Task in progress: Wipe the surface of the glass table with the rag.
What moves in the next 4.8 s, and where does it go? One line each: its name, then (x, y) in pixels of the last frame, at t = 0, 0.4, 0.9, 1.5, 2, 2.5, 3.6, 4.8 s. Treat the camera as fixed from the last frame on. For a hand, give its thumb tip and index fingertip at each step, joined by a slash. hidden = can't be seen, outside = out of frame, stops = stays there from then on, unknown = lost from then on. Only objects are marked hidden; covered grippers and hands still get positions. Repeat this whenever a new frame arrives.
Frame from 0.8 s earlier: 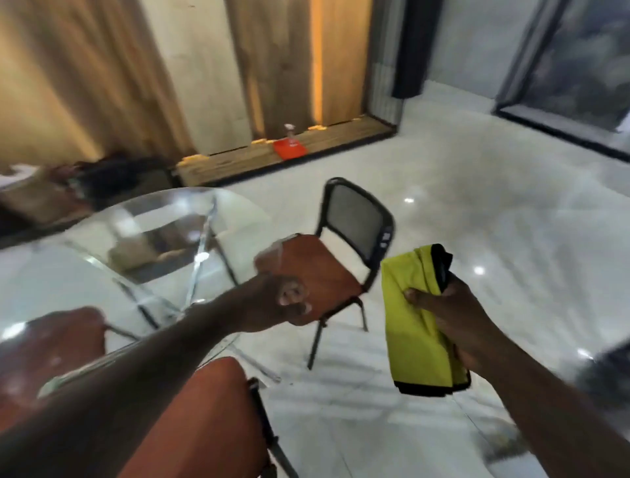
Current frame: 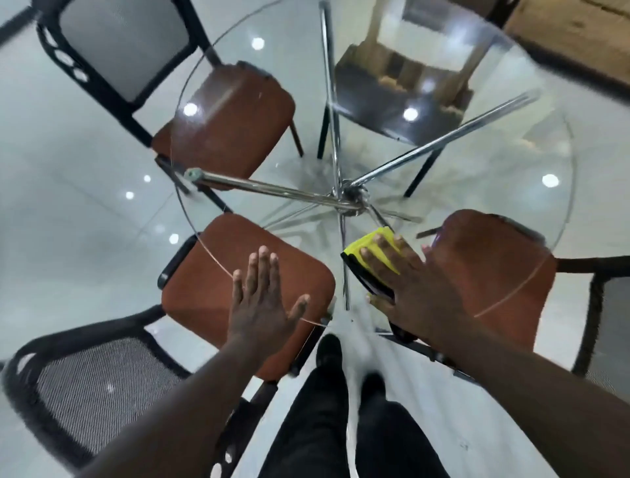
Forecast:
yellow rag with black trim: (379, 264) (350, 149) (407, 147) (425, 97) (438, 47) (396, 16) (222, 92) (418, 177)
left hand: (306, 293)/(268, 252) (301, 291)/(270, 255) (311, 235)/(295, 201) (344, 130)/(342, 93) (350, 125)/(342, 98) (303, 76)/(285, 54) (231, 155)/(195, 142) (311, 260)/(287, 220)
right hand: (373, 295)/(369, 249) (324, 169)/(334, 136) (387, 158)/(392, 134) (407, 106)/(410, 80) (407, 64)/(413, 38) (377, 22)/outside (232, 116)/(216, 94) (392, 194)/(395, 163)

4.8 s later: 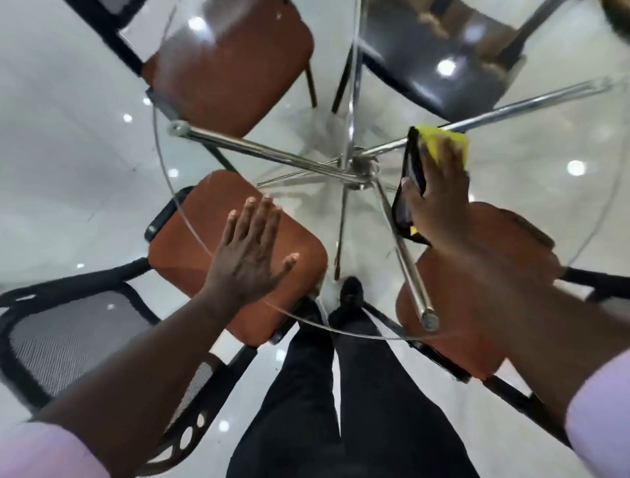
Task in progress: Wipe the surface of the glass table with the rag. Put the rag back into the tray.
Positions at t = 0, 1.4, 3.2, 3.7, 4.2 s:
yellow rag with black trim: (430, 175) (599, 72) hidden hidden outside
left hand: (297, 255)/(276, 206) (443, 163)/(415, 106) unknown
right hand: (397, 190)/(406, 154) (573, 78)/(598, 47) unknown

